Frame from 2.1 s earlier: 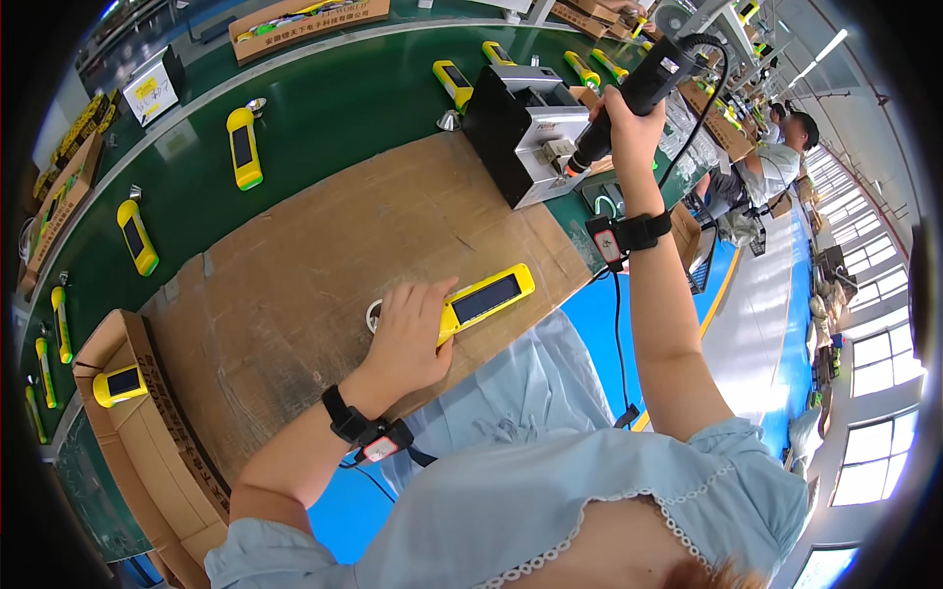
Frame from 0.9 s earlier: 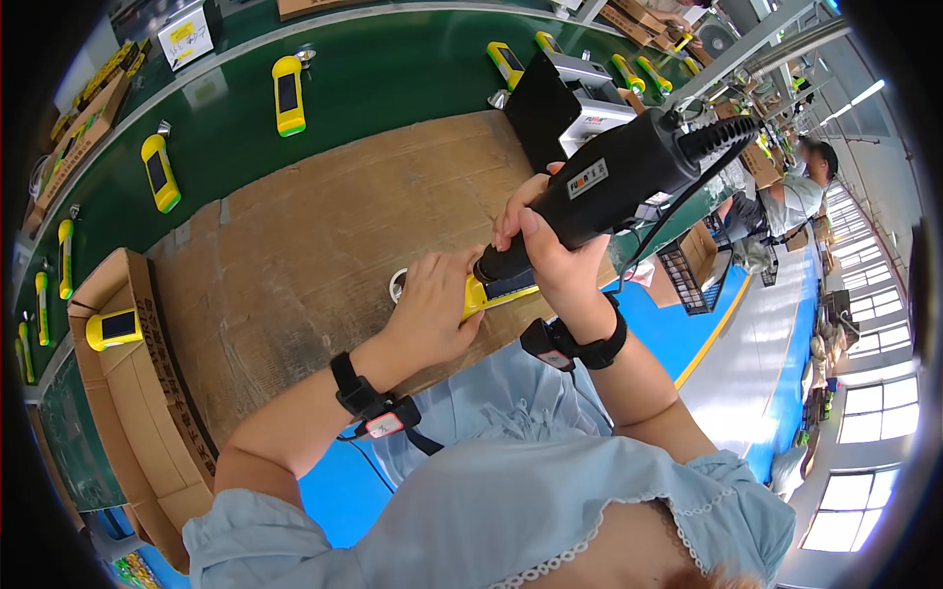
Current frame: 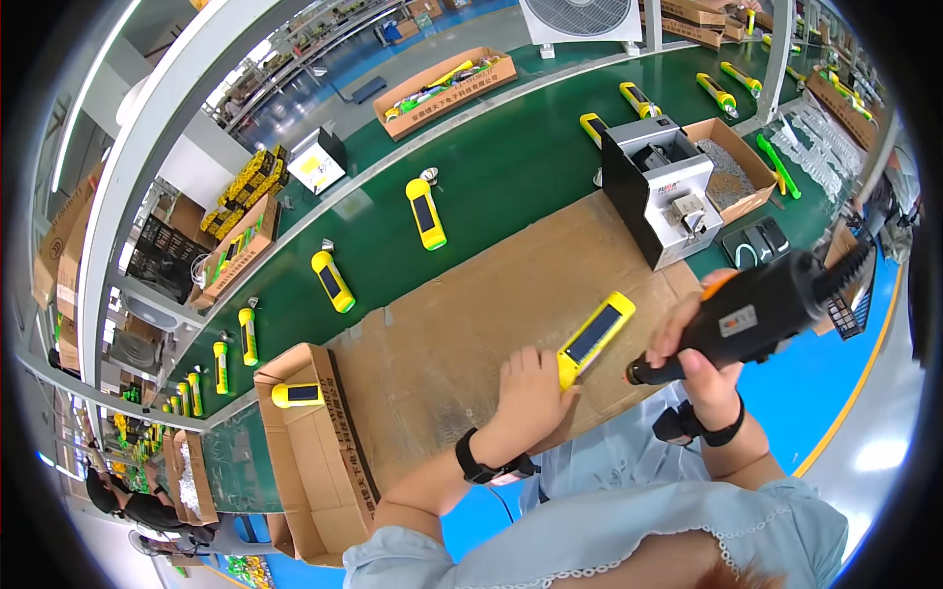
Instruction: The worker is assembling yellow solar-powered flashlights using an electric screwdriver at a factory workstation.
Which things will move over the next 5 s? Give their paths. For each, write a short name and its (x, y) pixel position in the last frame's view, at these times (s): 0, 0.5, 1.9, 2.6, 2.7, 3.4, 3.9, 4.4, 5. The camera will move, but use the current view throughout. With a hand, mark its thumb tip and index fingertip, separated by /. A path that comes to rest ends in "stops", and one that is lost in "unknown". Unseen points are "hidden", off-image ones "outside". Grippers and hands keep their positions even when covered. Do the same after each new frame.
black electric screwdriver: (732, 321) (730, 304) (732, 288) (793, 188) (775, 169) (763, 203) (755, 307) (714, 302) (766, 261)
yellow and green solar flashlight: (586, 345) (539, 163) stops
yellow and green solar flashlight: (426, 212) (426, 212) (559, 342) (616, 293) (619, 290) (578, 275) stops
yellow and green solar flashlight: (333, 281) (333, 281) (506, 352) (572, 333) (575, 333) (569, 327) (587, 367) stops
left hand: (573, 389)/(556, 358) (486, 181)/(449, 187) (594, 401)/(561, 381) (596, 355)/(599, 324) (605, 357)/(607, 326) (611, 333)/(594, 301) (629, 367)/(613, 339) (628, 369)/(612, 341) (622, 363)/(619, 332)
right hand: (681, 354)/(703, 275) (677, 315)/(706, 264) (703, 289)/(721, 249) (759, 177)/(788, 166) (740, 160)/(770, 147) (727, 207)/(741, 171) (702, 320)/(731, 268) (658, 321)/(689, 275) (729, 266)/(756, 227)

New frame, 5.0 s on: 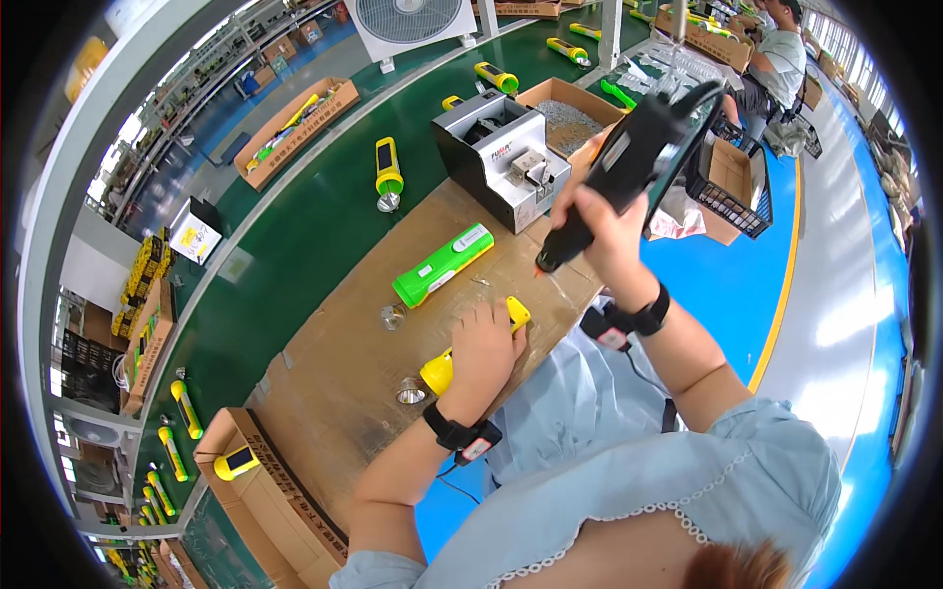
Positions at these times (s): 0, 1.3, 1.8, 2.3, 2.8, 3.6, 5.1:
black electric screwdriver: (611, 177) (576, 129) (591, 186) (556, 195) (583, 199) (601, 99) (520, 304)
yellow and green solar flashlight: (474, 346) (505, 334) stops
left hand: (519, 330)/(504, 302) (492, 357)/(475, 332) (490, 354)/(472, 330) (492, 356)/(471, 334) stops
right hand: (571, 196)/(591, 151) (541, 146)/(562, 115) (540, 208)/(573, 163) (521, 227)/(536, 181) (538, 223)/(556, 189) (564, 93)/(600, 75) (490, 333)/(504, 252)

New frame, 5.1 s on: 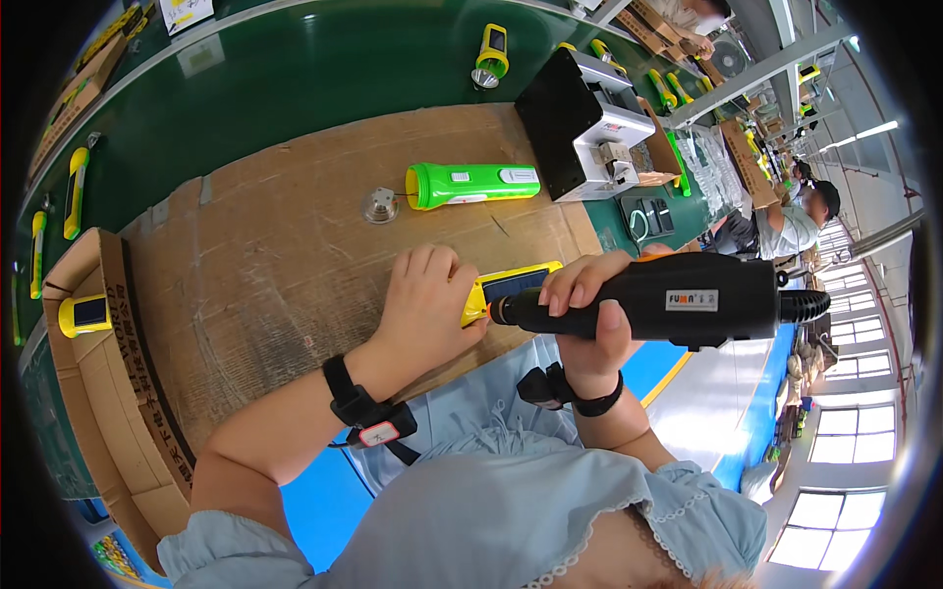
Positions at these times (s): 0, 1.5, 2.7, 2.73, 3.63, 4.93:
black electric screwdriver: (656, 299) (711, 140) (655, 251) (655, 248) (738, 248) (690, 122)
yellow and green solar flashlight: (471, 184) (471, 184) (471, 184) (471, 184) (471, 184) (490, 230)
yellow and green solar flashlight: (501, 290) (521, 299) (505, 307) (504, 308) (493, 263) (106, 156)
left hand: (474, 319)/(473, 282) (467, 336)/(493, 289) (488, 327)/(484, 288) (489, 327)/(483, 288) (461, 313)/(445, 268) (435, 270)/(425, 224)
right hand: (609, 312)/(651, 234) (699, 120)/(722, 127) (591, 253)/(622, 195) (590, 252)/(619, 190) (707, 230)/(719, 207) (674, 115)/(692, 115)

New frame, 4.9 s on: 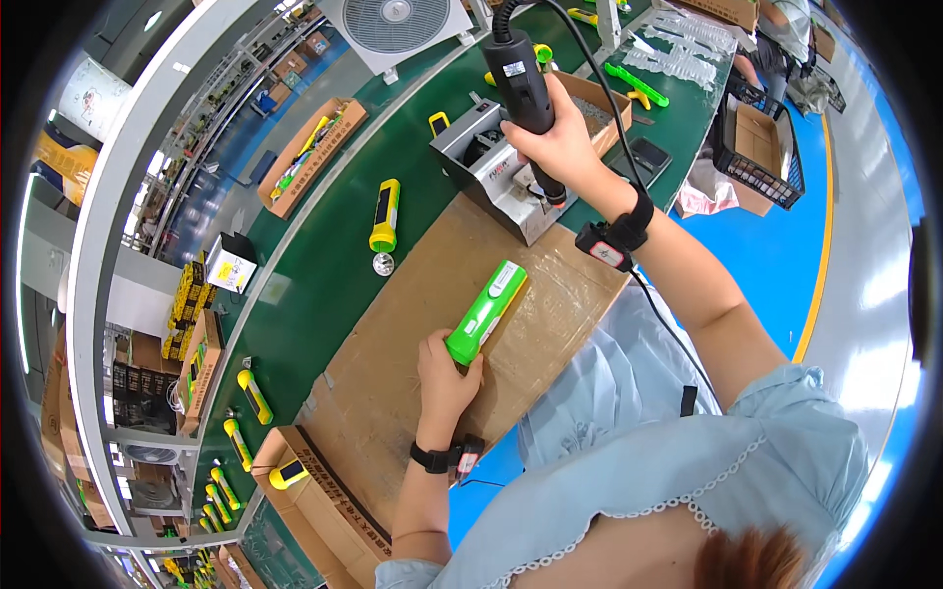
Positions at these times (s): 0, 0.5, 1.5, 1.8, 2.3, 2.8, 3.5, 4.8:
black electric screwdriver: (528, 106) (564, 186) (574, 245) (569, 243) (551, 241) (553, 241) (494, 231) (567, 127)
yellow and green solar flashlight: (486, 312) (465, 311) (494, 346) (494, 345) (494, 347) (495, 347) (483, 333) (523, 349)
left hand: (477, 355)/(450, 333) (476, 350)/(439, 323) (489, 368)/(468, 349) (488, 366)/(469, 349) (488, 366)/(472, 351) (487, 366)/(469, 350) (477, 359)/(455, 337) (515, 378)/(491, 348)
right hand: (505, 126)/(527, 95) (515, 224)/(539, 164) (524, 284)/(546, 235) (519, 277)/(543, 229) (519, 277)/(520, 232) (518, 274)/(523, 231) (462, 273)/(469, 225) (534, 134)/(561, 105)

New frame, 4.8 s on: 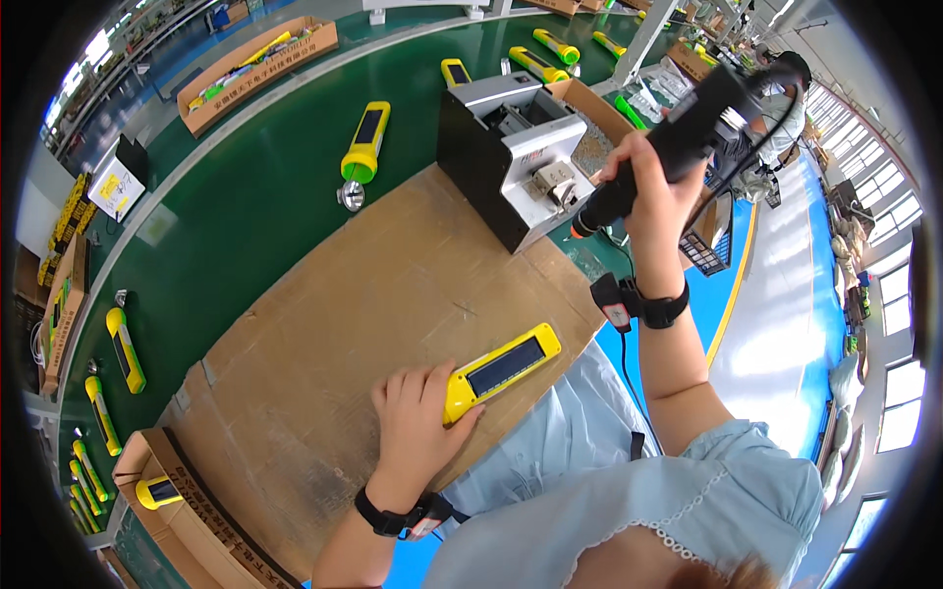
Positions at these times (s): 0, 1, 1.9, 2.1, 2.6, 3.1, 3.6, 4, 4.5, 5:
black electric screwdriver: (663, 150) (660, 260) (713, 205) (689, 152) (672, 148) (651, 120) (636, 356) (625, 376) (625, 378) (600, 393)
right hand: (627, 138)/(661, 125) (605, 278)/(628, 220) (686, 184)/(702, 150) (654, 131)/(655, 123) (643, 131)/(661, 121) (620, 101)/(646, 99) (587, 402)/(599, 269) (576, 427)/(595, 290) (571, 418)/(593, 296) (516, 446)/(542, 349)

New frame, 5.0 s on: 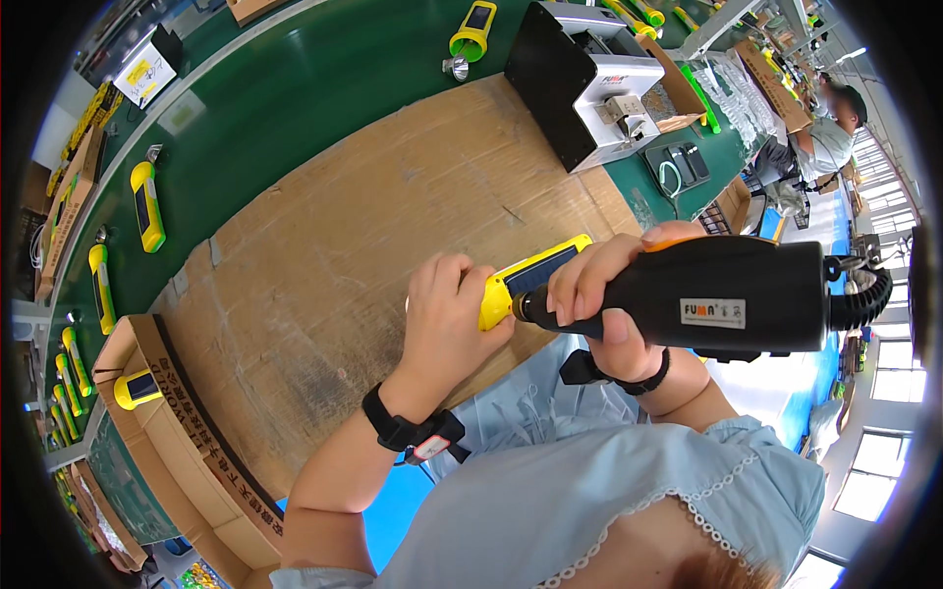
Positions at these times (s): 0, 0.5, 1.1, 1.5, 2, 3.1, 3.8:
black electric screwdriver: (685, 294) (685, 262) (742, 89) (727, 99) (695, 192) (633, 173) (603, 187)
yellow and green solar flashlight: (526, 281) (507, 289) (528, 280) (530, 280) (518, 285) stops
left hand: (500, 317)/(491, 276) (500, 313)/(487, 273) (496, 316)/(492, 270) (504, 313)/(494, 271) (502, 307)/(493, 267) (501, 301)/(484, 256) (496, 311)/(487, 260)
right hand: (583, 345)/(633, 236) (572, 306)/(613, 207) (724, 66)/(739, 55) (708, 83)/(710, 59) (608, 218)/(624, 119) (530, 225)/(555, 131) (539, 226)/(573, 144)

